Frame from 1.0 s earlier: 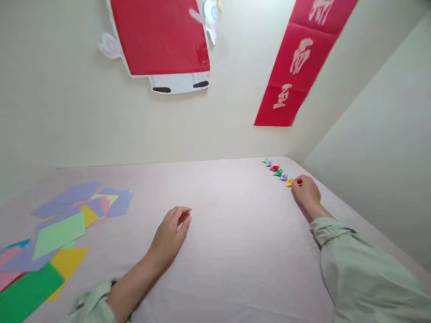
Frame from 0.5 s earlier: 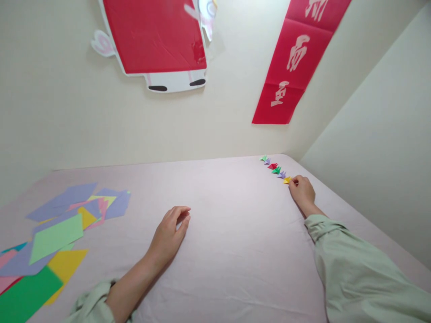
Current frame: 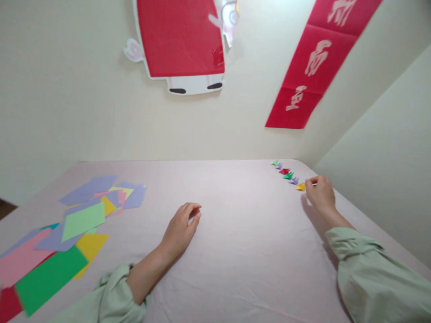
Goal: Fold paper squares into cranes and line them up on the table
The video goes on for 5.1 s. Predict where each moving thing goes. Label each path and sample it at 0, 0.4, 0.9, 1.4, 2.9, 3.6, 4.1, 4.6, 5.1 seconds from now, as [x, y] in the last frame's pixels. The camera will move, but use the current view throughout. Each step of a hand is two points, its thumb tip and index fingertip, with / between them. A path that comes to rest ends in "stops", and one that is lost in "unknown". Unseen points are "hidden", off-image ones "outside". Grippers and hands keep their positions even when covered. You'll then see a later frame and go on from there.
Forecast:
lavender paper square: [100, 184] [100, 184] [100, 184] [100, 184] hidden [211, 209] [212, 209] [211, 211] [218, 225]
left hand: [200, 213]/[202, 209] [196, 213]/[200, 211] [189, 210]/[192, 208] [109, 192]/[94, 186] unknown
right hand: [308, 179]/[308, 182] [210, 211]/[209, 213] [198, 220]/[196, 225] [200, 220]/[197, 225] [199, 220]/[196, 226] [227, 203]/[216, 191] [220, 195]/[218, 189] [214, 202]/[211, 205] [228, 228]/[225, 231]

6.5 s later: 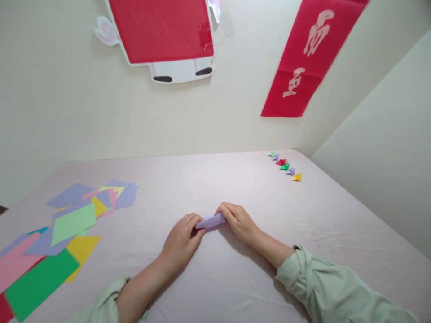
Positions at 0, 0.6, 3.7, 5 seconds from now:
lavender paper square: [211, 222] [205, 221] [118, 201] [118, 201]
large pink paper sheet: [17, 261] [17, 261] hidden [98, 230]
left hand: [202, 229]/[205, 228] [190, 225]/[196, 219] unknown
right hand: [219, 207]/[217, 220] [216, 210]/[214, 218] [215, 222]/[213, 226] [217, 219]/[213, 225]

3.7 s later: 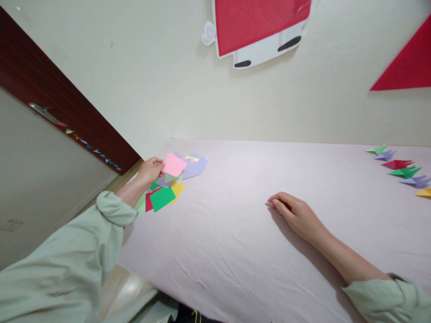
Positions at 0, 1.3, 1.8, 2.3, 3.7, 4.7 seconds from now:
right hand: [273, 201]/[268, 206] [274, 200]/[269, 204] [274, 201]/[269, 205] [275, 201]/[269, 205] [269, 201]/[272, 209] [267, 194]/[272, 202]

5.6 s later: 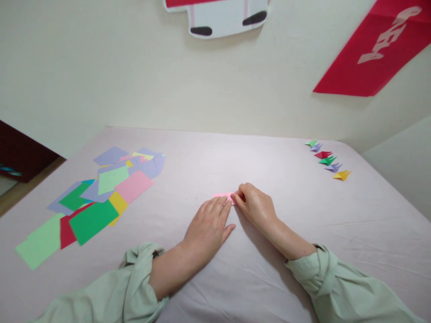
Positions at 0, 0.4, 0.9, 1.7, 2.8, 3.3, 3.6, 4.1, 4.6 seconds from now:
right hand: [236, 194]/[240, 201] [237, 195]/[240, 200] [238, 194]/[241, 200] [238, 193]/[241, 199] [238, 194]/[241, 199] [244, 205]/[238, 205] [248, 214]/[236, 205] [245, 211]/[235, 205] [244, 212]/[235, 205]

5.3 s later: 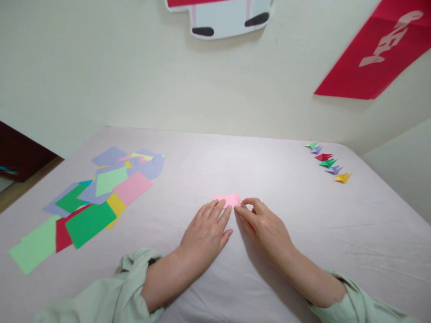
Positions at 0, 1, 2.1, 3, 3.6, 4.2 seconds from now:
left hand: [229, 229]/[230, 208] [223, 204]/[231, 196] [229, 196]/[233, 209] [227, 198]/[222, 211] [226, 194]/[222, 205] [227, 199]/[222, 212]
right hand: [244, 216]/[235, 209] [241, 194]/[236, 186] [237, 198]/[238, 207] [234, 204]/[239, 212] [239, 201]/[232, 196] [234, 199]/[234, 207]

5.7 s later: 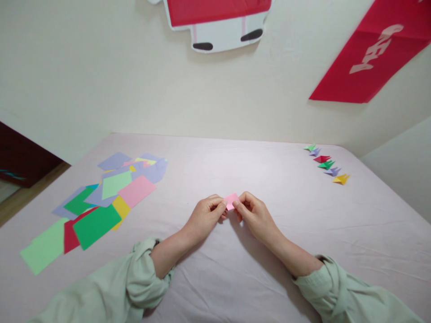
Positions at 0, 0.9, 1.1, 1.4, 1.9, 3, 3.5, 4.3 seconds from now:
left hand: [228, 202]/[227, 218] [223, 199]/[223, 213] [227, 200]/[225, 216] [230, 202]/[229, 213] [232, 208]/[230, 215] [229, 201]/[228, 210] [229, 203]/[230, 206] [230, 205]/[232, 204]
right hand: [233, 200]/[237, 210] [231, 202]/[233, 207] [235, 200]/[237, 199] [234, 201]/[238, 206] [235, 200]/[240, 205] [233, 202]/[238, 206] [234, 202]/[238, 207] [232, 205]/[234, 210]

